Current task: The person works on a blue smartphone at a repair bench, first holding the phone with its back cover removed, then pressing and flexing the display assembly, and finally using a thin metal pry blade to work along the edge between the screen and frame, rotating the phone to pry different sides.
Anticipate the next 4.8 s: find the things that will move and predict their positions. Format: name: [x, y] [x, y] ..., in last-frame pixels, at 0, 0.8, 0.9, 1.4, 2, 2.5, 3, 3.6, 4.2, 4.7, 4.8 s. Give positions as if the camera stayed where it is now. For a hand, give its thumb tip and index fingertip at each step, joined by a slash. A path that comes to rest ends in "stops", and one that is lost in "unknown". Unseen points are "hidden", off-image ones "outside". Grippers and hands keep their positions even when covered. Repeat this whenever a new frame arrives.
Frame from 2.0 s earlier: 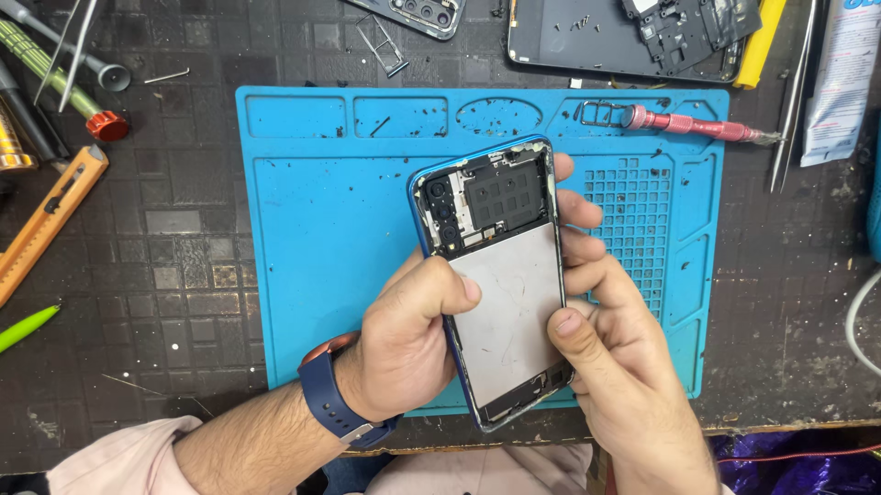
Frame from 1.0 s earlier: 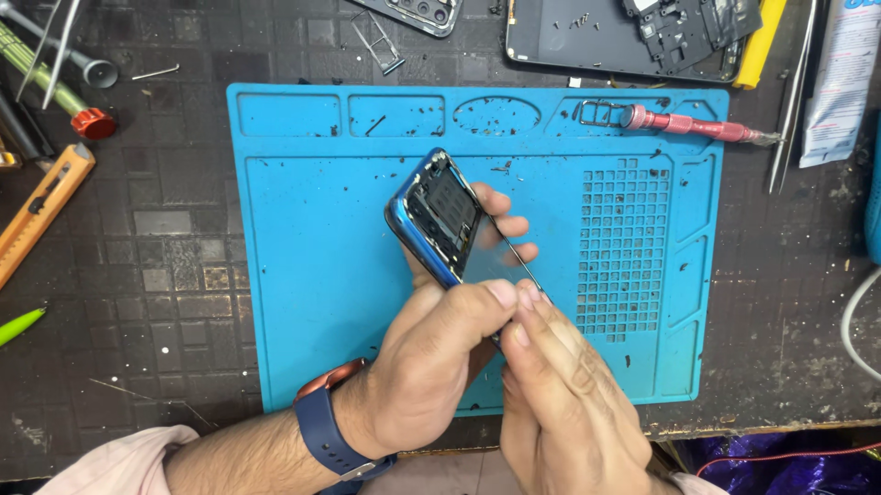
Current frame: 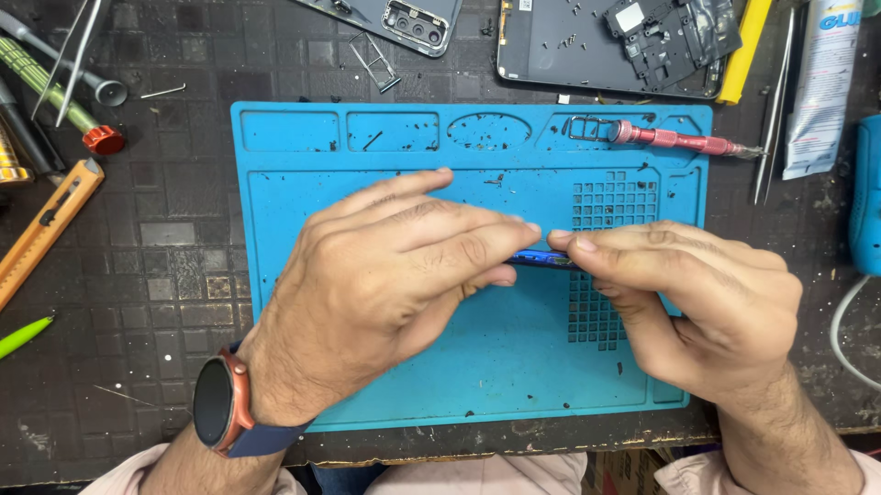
blue smartphone without back cover: [537, 257] [551, 272] [549, 270] [558, 268] [560, 266] [559, 263] [555, 263] [557, 262] [558, 259] stops
left hand: [515, 274]/[529, 228] [524, 295]/[553, 262] [526, 289]/[553, 254] [529, 274]/[545, 252] [538, 272]/[545, 255] [538, 276]/[545, 250] [536, 272]/[540, 253] [541, 269]/[550, 253] [533, 270]/[550, 249] [536, 261]/[553, 242] [536, 263]/[553, 240]
right hand: [592, 257]/[581, 240] [575, 267]/[564, 261] [577, 266]/[565, 259] [577, 269]/[605, 250] [574, 266]/[603, 247] [624, 249]/[641, 245] [583, 274]/[570, 266] [596, 270]/[564, 267] [608, 267]/[576, 267] [622, 260]/[568, 262] [620, 262]/[568, 262]

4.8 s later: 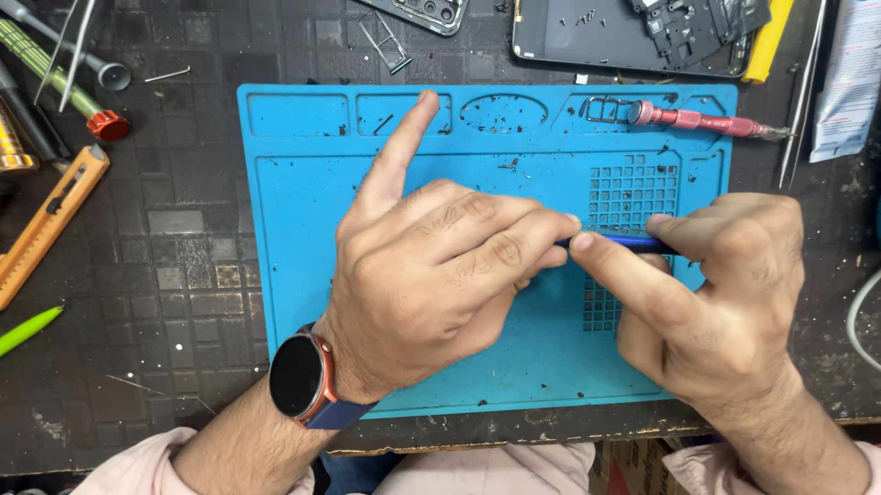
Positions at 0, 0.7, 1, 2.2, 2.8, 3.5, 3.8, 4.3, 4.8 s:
blue smartphone without back cover: [570, 242] [578, 246] [572, 244] [571, 243] [623, 249] [585, 201] [485, 265] stops
left hand: [550, 251]/[569, 227] [554, 262]/[562, 230] [551, 257]/[558, 230] [526, 263]/[529, 236] [529, 283]/[530, 200] [493, 245]/[476, 136] [475, 227]/[488, 168] [515, 228]/[504, 174] [530, 246]/[499, 176]
right hand: [634, 250]/[581, 250] [643, 232]/[653, 209] [642, 242]/[675, 214] [695, 221]/[754, 211] [685, 246]/[729, 239] [644, 309]/[702, 276] [548, 360]/[556, 302] [556, 299]/[554, 293] [548, 295]/[550, 291]

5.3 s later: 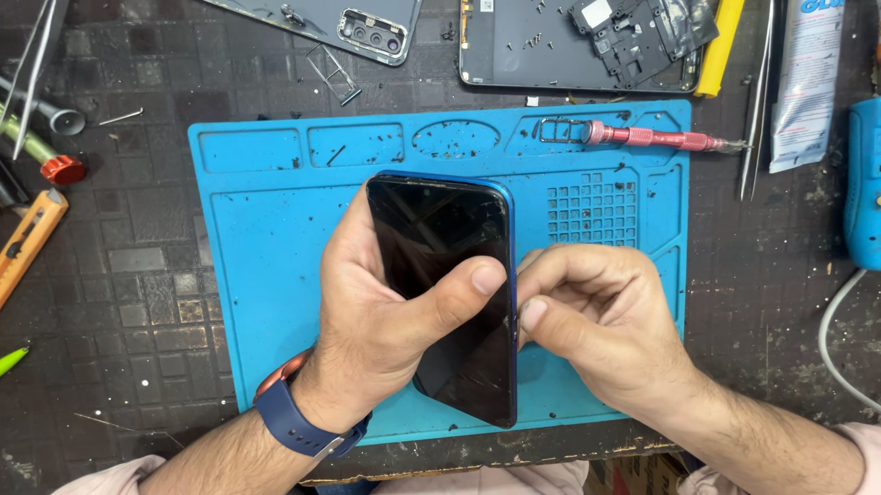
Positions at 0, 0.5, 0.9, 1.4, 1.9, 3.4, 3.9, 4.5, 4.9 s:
blue smartphone without back cover: [452, 292] [455, 291] [448, 291] [446, 291] [447, 291] [543, 301] [547, 296] stops
left hand: [488, 269]/[459, 198] [491, 273]/[457, 198] [486, 267]/[454, 200] [484, 269]/[452, 198] [482, 270]/[443, 205] [528, 311]/[530, 282] [526, 299]/[537, 286] [526, 298]/[530, 280] [533, 290]/[544, 273]
right hand: [527, 310]/[519, 311] [528, 308]/[527, 312] [525, 315]/[519, 315] [522, 317]/[518, 320] [522, 317]/[518, 317] [560, 295]/[583, 278] [566, 289]/[576, 297] [566, 286]/[564, 287] [562, 281]/[575, 291]

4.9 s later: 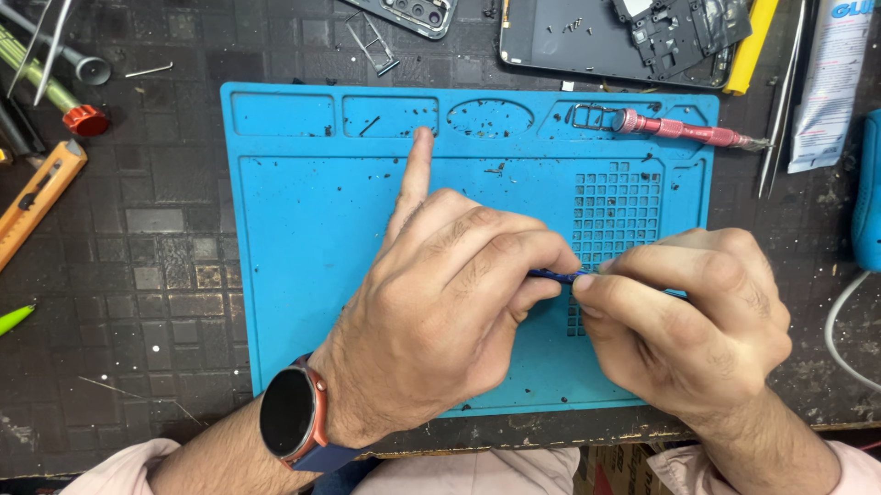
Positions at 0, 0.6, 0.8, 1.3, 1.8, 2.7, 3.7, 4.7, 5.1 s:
blue smartphone without back cover: [562, 276] [577, 275] [569, 272] [571, 278] [571, 278] [567, 280] [566, 284] [565, 286] [568, 256]
left hand: [552, 275]/[567, 257] [545, 277]/[559, 260] [547, 279]/[560, 260] [543, 286]/[550, 268] [544, 286]/[551, 267] [535, 288]/[544, 272] [535, 287]/[549, 274] [539, 290]/[551, 276] [545, 262]/[560, 238]
right hand: [574, 270]/[591, 279] [629, 259]/[634, 245] [610, 257]/[595, 247] [610, 272]/[595, 272] [606, 277]/[598, 268] [596, 274]/[587, 271] [598, 278]/[592, 270] [594, 282]/[593, 278] [598, 332]/[574, 234]

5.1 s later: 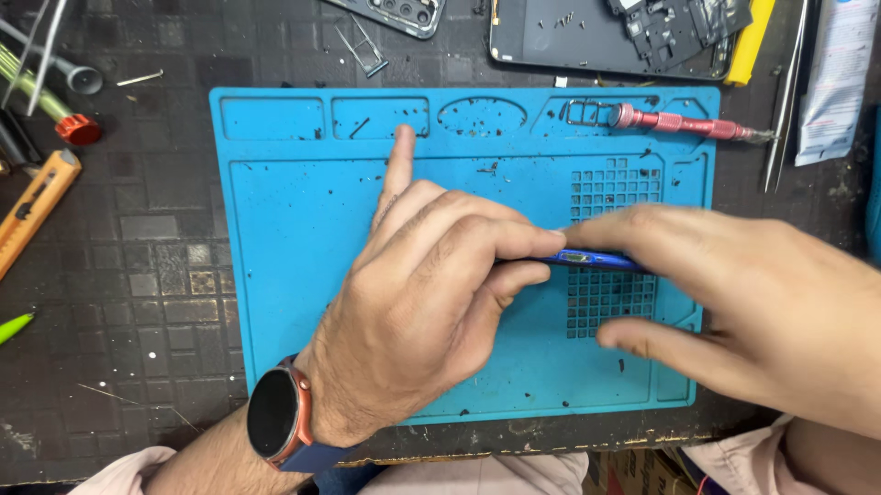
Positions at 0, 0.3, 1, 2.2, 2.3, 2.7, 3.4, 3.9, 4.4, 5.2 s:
blue smartphone without back cover: [567, 257] [546, 248] [568, 234] [439, 246] [443, 245] [449, 252] [442, 239] [442, 233] stops
left hand: [543, 263]/[556, 238] [511, 250]/[525, 230] [455, 264]/[460, 165] [459, 230]/[458, 184] [470, 224]/[464, 182] [492, 241]/[475, 169] [478, 239]/[484, 183] [481, 230]/[488, 183] [491, 231]/[488, 163] [490, 234]/[484, 171]
right hand: [601, 334]/[575, 234] [591, 295]/[574, 226] [585, 243]/[582, 211] [549, 320]/[500, 301] [547, 299]/[510, 300] [536, 288]/[526, 281] [517, 306]/[526, 265] [529, 274]/[532, 247] [539, 269]/[539, 236] [538, 266]/[535, 242]

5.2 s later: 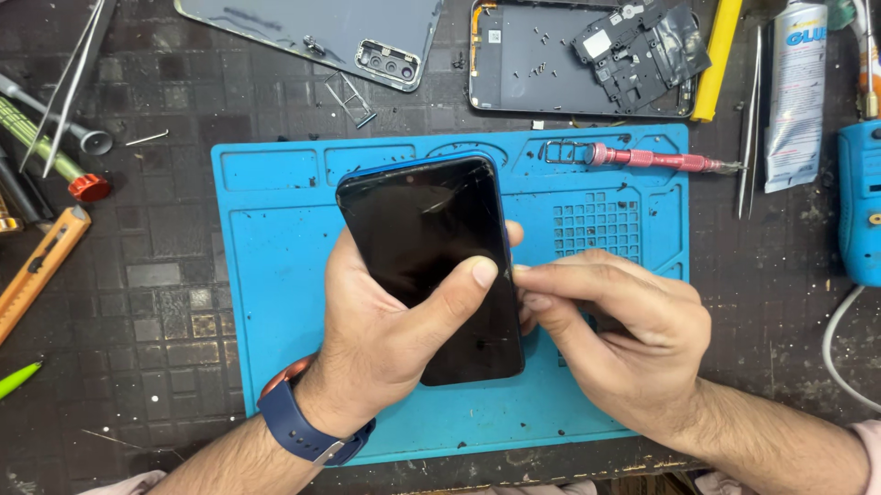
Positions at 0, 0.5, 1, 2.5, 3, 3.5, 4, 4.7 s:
left hand: [481, 266]/[474, 206] [481, 265]/[474, 204] [479, 269]/[468, 204] [476, 273]/[465, 208] [474, 271]/[467, 210] [472, 271]/[466, 214] [470, 275]/[459, 207] [467, 274]/[465, 228]

